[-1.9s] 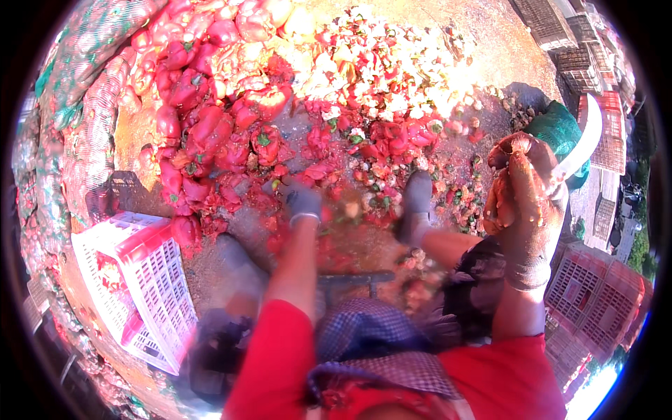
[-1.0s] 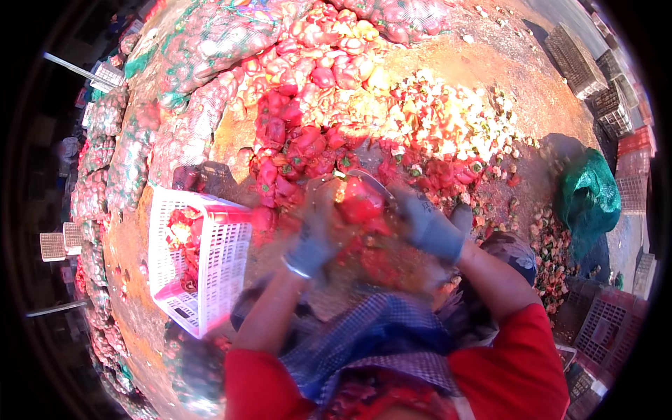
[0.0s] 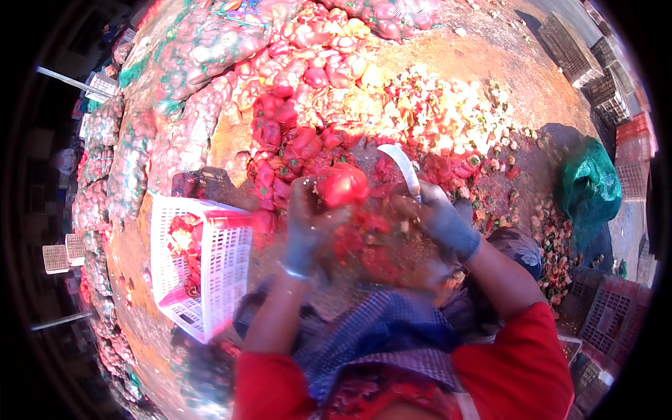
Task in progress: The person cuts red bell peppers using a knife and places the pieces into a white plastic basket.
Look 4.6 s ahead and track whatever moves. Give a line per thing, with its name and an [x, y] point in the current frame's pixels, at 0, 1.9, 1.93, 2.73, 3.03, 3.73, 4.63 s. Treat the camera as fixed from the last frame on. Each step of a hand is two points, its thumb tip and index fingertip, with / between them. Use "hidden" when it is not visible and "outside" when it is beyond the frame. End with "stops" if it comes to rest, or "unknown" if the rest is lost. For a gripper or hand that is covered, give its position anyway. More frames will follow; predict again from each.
curved knife: [407, 174] [389, 164] [386, 167] [161, 145] [270, 196] [376, 186] [359, 210]
red bell pepper: [342, 186] [351, 204] [351, 205] [242, 209] [282, 223] [368, 227] [368, 235]
left hand: [352, 209]/[332, 176] [355, 206]/[351, 188] [356, 204]/[350, 187] [248, 215]/[234, 191] [305, 233]/[288, 195] [369, 212]/[373, 196] [361, 225]/[366, 217]
right hand: [393, 211]/[388, 191] [381, 204]/[374, 181] [378, 206]/[370, 181] [181, 201]/[184, 178] [284, 217]/[263, 190] [374, 222]/[372, 195] [373, 217]/[371, 191]

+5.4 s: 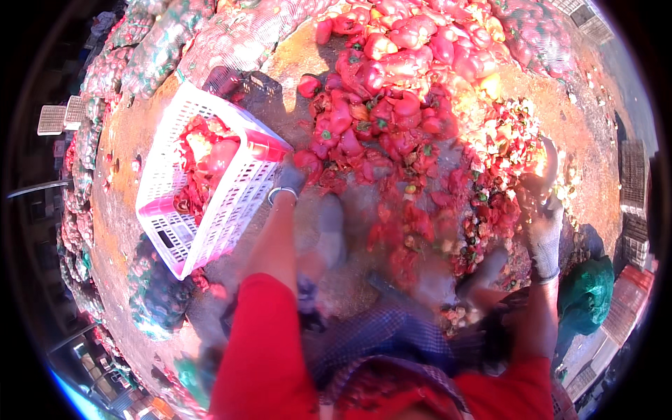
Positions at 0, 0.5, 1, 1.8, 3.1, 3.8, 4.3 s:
curved knife: [549, 171] [522, 190] [485, 214] [452, 241] [554, 236] [527, 189] [558, 186]
large red bell pepper: [306, 165] [314, 176] [454, 191] [439, 170] [483, 261] [455, 191] [504, 194]
left hand: [309, 168]/[288, 153] [323, 175]/[298, 164] [458, 220]/[429, 160] [431, 184]/[412, 144] [472, 257]/[475, 218] [386, 157]/[395, 151] [178, 175]/[208, 146]
right hand: [526, 196]/[529, 182] [500, 219]/[508, 196] [470, 245]/[477, 221] [447, 278]/[451, 252] [519, 294]/[517, 231] [478, 227]/[490, 208] [517, 216]/[512, 203]

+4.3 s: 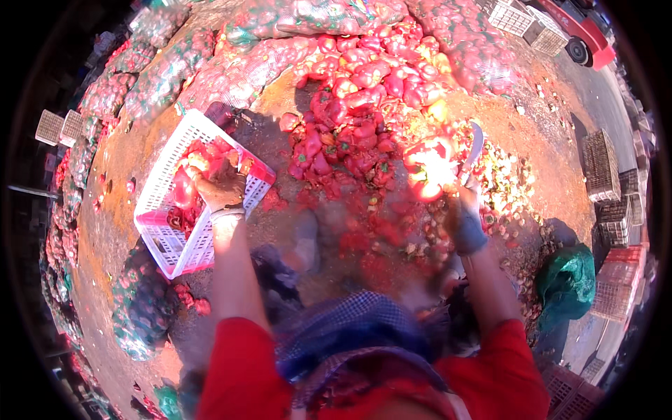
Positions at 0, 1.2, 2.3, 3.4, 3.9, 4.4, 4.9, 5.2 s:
curved knife: [472, 155] [406, 198] [498, 178] [475, 175] [470, 166] [457, 167] [468, 168] [476, 180]
large red bell pepper: [430, 171] [396, 217] [223, 158] hidden hidden hidden hidden hidden
flat red pepper piece: hidden hidden hidden [374, 156] [412, 159] [362, 146] hidden hidden
left hand: [191, 165]/[216, 148] [398, 210]/[393, 186] [224, 151]/[231, 146] [360, 156]/[361, 143] [393, 148]/[406, 127] [340, 133]/[345, 118] [287, 136]/[285, 123] [355, 149]/[342, 135]
right hand: [444, 185]/[438, 177] [389, 231]/[400, 194] [483, 198]/[499, 179] [455, 192]/[460, 184] [448, 193]/[446, 170] [435, 186]/[437, 187] [446, 188]/[448, 180] [451, 202]/[454, 192]

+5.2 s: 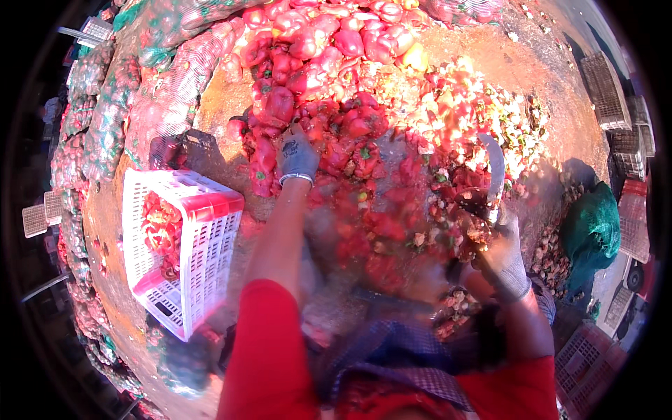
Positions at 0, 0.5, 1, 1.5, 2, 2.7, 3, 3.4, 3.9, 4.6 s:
curved knife: [497, 178] [456, 186] [412, 220] [445, 210] [451, 215] [485, 197] [448, 191] [344, 152] [85, 367] [311, 244]
red-orange bell pepper: [301, 130] [344, 147] [376, 206] [361, 196] [401, 226] [413, 229] [379, 208] [295, 201] [141, 343] [304, 238]
left hand: [320, 142]/[297, 129] [346, 166]/[334, 143] [370, 220]/[339, 185] [348, 213]/[344, 180] [384, 245]/[389, 206] [395, 250]/[391, 208] [372, 229]/[351, 208] [256, 218]/[247, 195] [192, 225]/[178, 214] [329, 244]/[330, 207]
right hand: [464, 222]/[465, 199] [436, 223]/[442, 203] [404, 261]/[409, 232] [412, 262]/[430, 221] [417, 258]/[434, 231] [447, 244]/[440, 236] [418, 240]/[419, 228] [359, 236]/[356, 211] [165, 365]/[140, 316] [312, 297]/[303, 250]

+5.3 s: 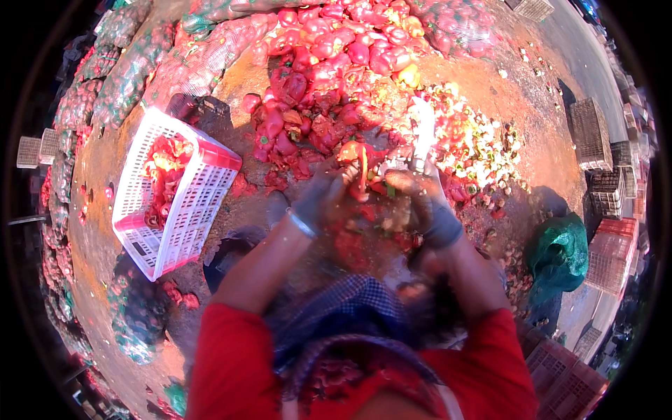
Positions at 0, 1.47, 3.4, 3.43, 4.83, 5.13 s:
curved knife: [423, 142] [432, 130] [436, 125] [440, 128] [387, 152] [394, 152]
red-orange bell pepper: [362, 170] [190, 148] hidden hidden hidden hidden
torn red pepper piece: hidden hidden hidden hidden [354, 193] [300, 142]
left hand: [351, 177]/[361, 169] [183, 147]/[195, 134] [242, 153]/[237, 144] [255, 156]/[249, 145] [338, 192]/[356, 172] [290, 147]/[296, 119]
right hand: [392, 179]/[389, 164] [409, 148]/[408, 149] [416, 152]/[416, 143] [418, 154]/[418, 145] [384, 192]/[379, 166] [390, 183]/[391, 172]

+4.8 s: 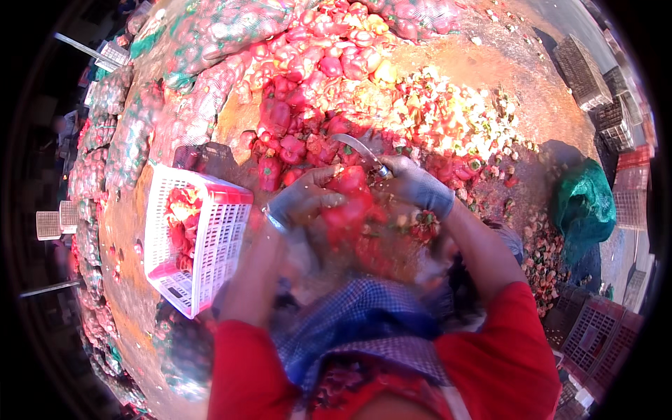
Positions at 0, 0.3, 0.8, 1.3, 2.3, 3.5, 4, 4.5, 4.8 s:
curved knife: [364, 153] [374, 151] [393, 124] [401, 127] [352, 169] [377, 159] [378, 156] [401, 145] [397, 153]
torn red pepper piece: [349, 199] [283, 166] hidden hidden hidden hidden hidden hidden hidden
dark red bell pepper: [269, 173] [269, 173] [269, 173] [272, 163] [326, 158] [354, 186] [354, 181] [360, 181] [347, 175]
left hand: [333, 203]/[345, 179] [275, 173]/[275, 147] [205, 182]/[191, 175] [291, 170]/[272, 163] [342, 169]/[321, 145] [361, 188]/[331, 161] [358, 193]/[345, 173] [351, 190]/[341, 168] [314, 168]/[300, 157]
right hand: [371, 191]/[361, 168] [378, 181]/[377, 171] [387, 149]/[391, 147] [392, 158]/[394, 155] [359, 199]/[357, 172] [366, 208]/[363, 166] [360, 200]/[365, 168] [376, 200]/[374, 171] [356, 189]/[360, 163]

